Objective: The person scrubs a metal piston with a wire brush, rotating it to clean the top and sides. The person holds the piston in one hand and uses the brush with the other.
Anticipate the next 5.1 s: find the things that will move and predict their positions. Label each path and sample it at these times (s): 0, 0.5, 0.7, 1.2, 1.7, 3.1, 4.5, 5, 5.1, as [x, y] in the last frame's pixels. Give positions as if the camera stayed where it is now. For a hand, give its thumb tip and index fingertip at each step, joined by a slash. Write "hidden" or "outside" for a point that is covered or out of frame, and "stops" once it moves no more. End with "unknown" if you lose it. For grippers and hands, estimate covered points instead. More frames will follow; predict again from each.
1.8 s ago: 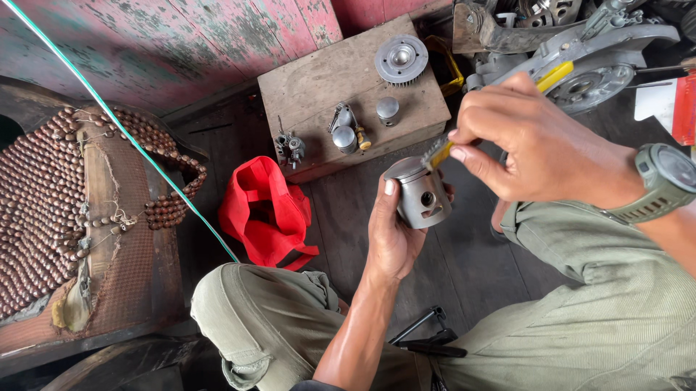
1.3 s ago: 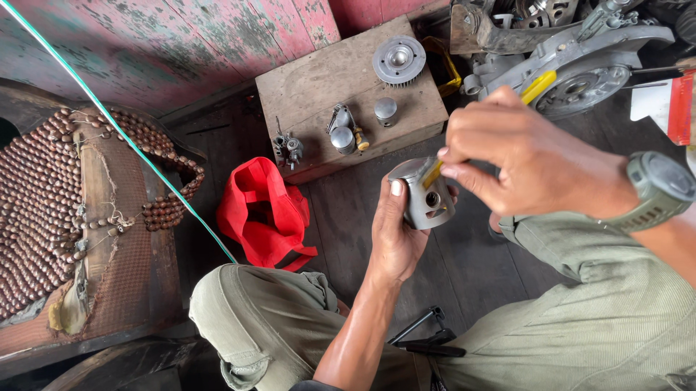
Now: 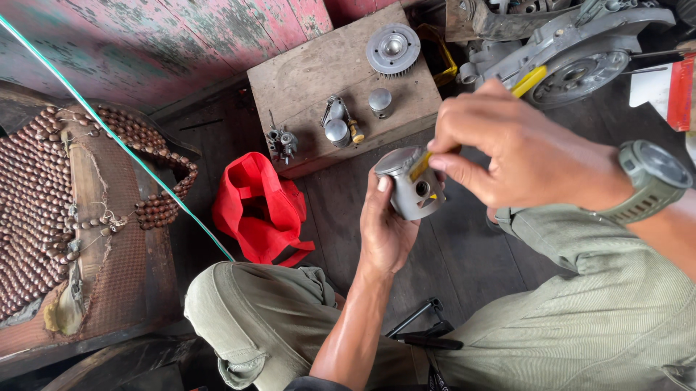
large metal piston: [411, 185] [404, 183] [411, 185] [413, 185] [405, 179] [394, 168] [396, 170] [405, 172] [407, 172]
yellow-handled wire brush: [423, 162] [433, 150] [430, 160] [421, 176] [431, 158] [455, 104] [419, 179] [424, 165] [422, 170]
left hand: [385, 180]/[407, 157] [382, 180]/[397, 155] [388, 181]/[402, 154] [390, 182]/[402, 156] [406, 191]/[398, 152] [421, 186]/[368, 149] [423, 189]/[372, 152] [431, 194]/[384, 151] [433, 193]/[386, 152]
right hand: [434, 171]/[447, 166] [443, 150]/[460, 154] [439, 162]/[461, 169] [430, 171]/[459, 178] [438, 160]/[473, 166] [471, 104]/[485, 104] [427, 178]/[455, 185] [433, 161]/[458, 172] [432, 165]/[460, 178]

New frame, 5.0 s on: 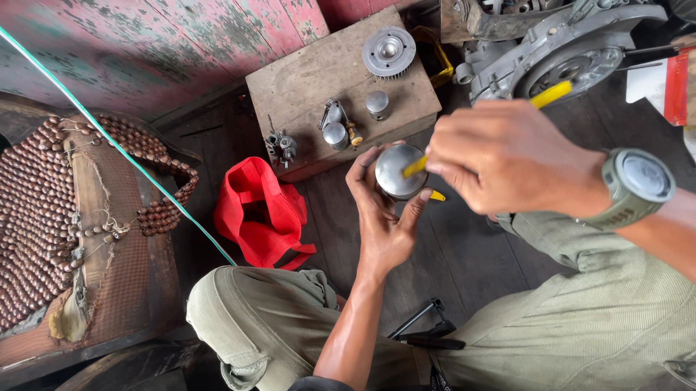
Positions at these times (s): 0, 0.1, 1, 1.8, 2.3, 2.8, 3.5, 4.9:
large metal piston: [400, 173] [402, 173] [401, 183] [404, 190] stops
yellow-handled wire brush: [419, 165] [417, 171] [417, 170] [417, 171] [413, 186] [414, 173] [412, 183] [410, 172]
left hand: [427, 193]/[379, 153] [428, 193]/[381, 154] [444, 200]/[383, 153] [440, 199]/[398, 161] [439, 202]/[401, 163] [441, 202]/[401, 165] [437, 208]/[403, 166] [425, 211]/[397, 166]
right hand: [428, 161]/[452, 171] [427, 165]/[455, 178] [429, 170]/[446, 172] [431, 172]/[448, 175] [428, 183]/[446, 192] [426, 173]/[446, 179] [427, 180]/[446, 191] [431, 165]/[447, 180]

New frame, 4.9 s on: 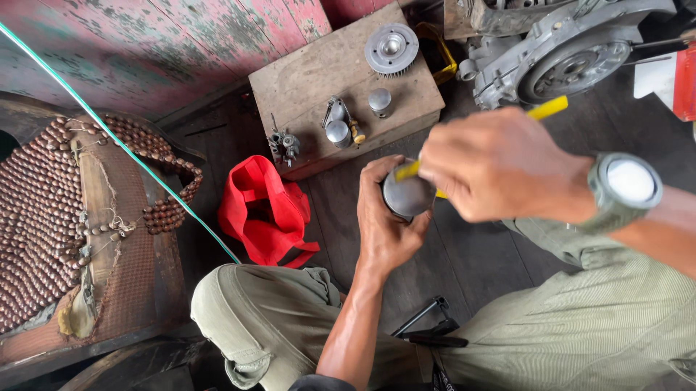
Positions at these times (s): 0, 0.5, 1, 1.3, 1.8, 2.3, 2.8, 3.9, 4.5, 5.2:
large metal piston: [408, 191] [410, 191] [406, 191] [407, 192] [409, 194] [416, 192] [410, 192] [412, 192] [421, 199] [410, 188]
yellow-handled wire brush: [411, 169] [412, 169] [405, 204] [406, 206] [408, 197] [411, 167] [411, 204] [410, 196] [411, 182] [417, 208]
left hand: [426, 208]/[398, 164] [424, 210]/[401, 164] [431, 202]/[405, 164] [431, 202]/[408, 165] [430, 208]/[409, 163] [430, 206]/[409, 163] [439, 205]/[411, 162] [439, 206]/[413, 162] [438, 212]/[417, 174] [444, 203]/[417, 162]
right hand: [432, 162]/[448, 178] [425, 166]/[446, 173] [421, 200]/[437, 202] [425, 199]/[439, 206] [433, 181]/[444, 202] [424, 163]/[447, 169] [427, 192]/[448, 201] [426, 192]/[444, 200] [427, 181]/[453, 189] [433, 201]/[449, 201]

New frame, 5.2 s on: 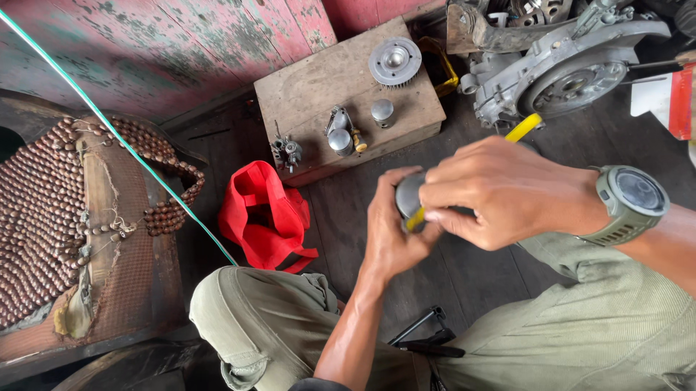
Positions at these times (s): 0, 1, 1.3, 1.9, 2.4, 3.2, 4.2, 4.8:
large metal piston: [411, 198] [417, 202] [419, 203] [420, 204] [417, 199] [409, 185] [425, 192] [424, 190]
yellow-handled wire brush: [418, 217] [415, 199] [414, 194] [413, 197] [424, 209] [422, 198] [426, 171] [429, 169]
left hand: [444, 213]/[418, 173] [441, 217]/[420, 176] [444, 216]/[420, 178] [441, 217]/[420, 178] [450, 214]/[417, 172] [441, 203]/[409, 158] [457, 203]/[426, 166] [455, 202]/[424, 163]
right hand: [433, 211]/[449, 211] [427, 194]/[449, 194] [429, 189]/[452, 191] [424, 197]/[446, 196] [440, 202]/[453, 203] [439, 197]/[447, 194] [440, 176]/[445, 166] [442, 175]/[446, 165]

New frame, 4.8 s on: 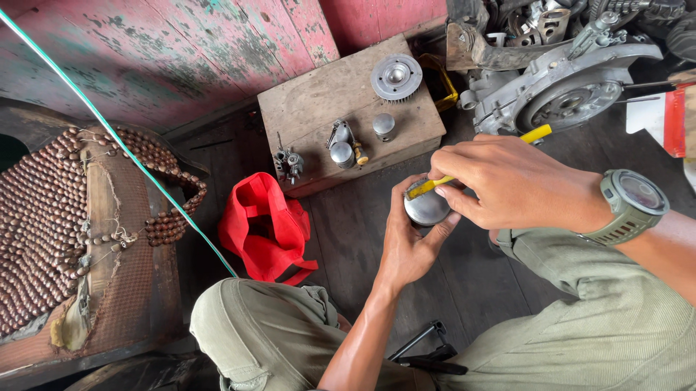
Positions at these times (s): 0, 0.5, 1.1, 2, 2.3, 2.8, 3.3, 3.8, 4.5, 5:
yellow-handled wire brush: [432, 185] [433, 181] [433, 180] [435, 181] [434, 181] [439, 176] [439, 163] [437, 175] [442, 167] [441, 167]
left hand: [457, 217]/[427, 179] [456, 217]/[428, 180] [458, 218]/[429, 181] [460, 216]/[434, 185] [459, 216]/[431, 183] [454, 216]/[423, 179] [451, 214]/[422, 178] [464, 227]/[428, 197] [460, 220]/[420, 186] [455, 217]/[418, 181]
right hand: [445, 191]/[448, 181] [446, 188]/[451, 183] [445, 188]/[452, 183] [445, 188]/[452, 184] [445, 187]/[452, 184] [447, 183]/[451, 176] [433, 188]/[430, 157] [431, 232]/[431, 175] [431, 222]/[435, 174] [429, 221]/[433, 172]

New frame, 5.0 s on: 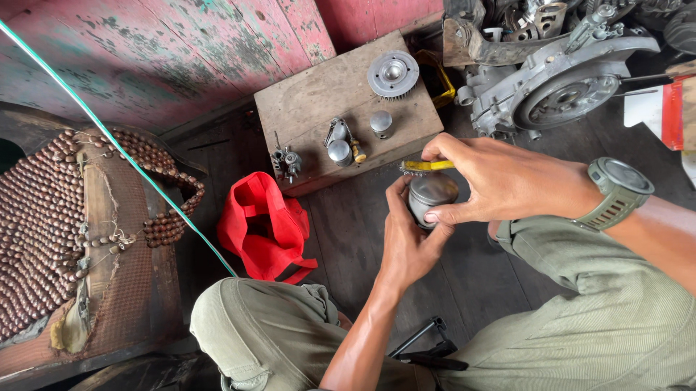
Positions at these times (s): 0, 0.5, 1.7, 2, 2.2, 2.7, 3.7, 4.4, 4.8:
large metal piston: [432, 200] [416, 194] [432, 203] [432, 200] [438, 204] [438, 205] [440, 202] [433, 205] [445, 206]
yellow-handled wire brush: [437, 165] [454, 145] [448, 166] [447, 157] [446, 157] [446, 166] [446, 168] [456, 165] [461, 161]
left hand: [452, 214]/[415, 179] [435, 202]/[407, 177] [420, 194]/[433, 177] [402, 192]/[429, 167] [411, 197]/[428, 171] [407, 200]/[423, 175] [469, 223]/[428, 180] [431, 198]/[432, 174] [424, 199]/[443, 174]
right hand: [427, 219]/[430, 169] [449, 166]/[452, 157] [443, 175]/[451, 173] [441, 169]/[439, 158] [438, 192]/[429, 149] [443, 199]/[429, 147] [446, 222]/[422, 153] [452, 188]/[451, 178] [451, 173]/[457, 169]

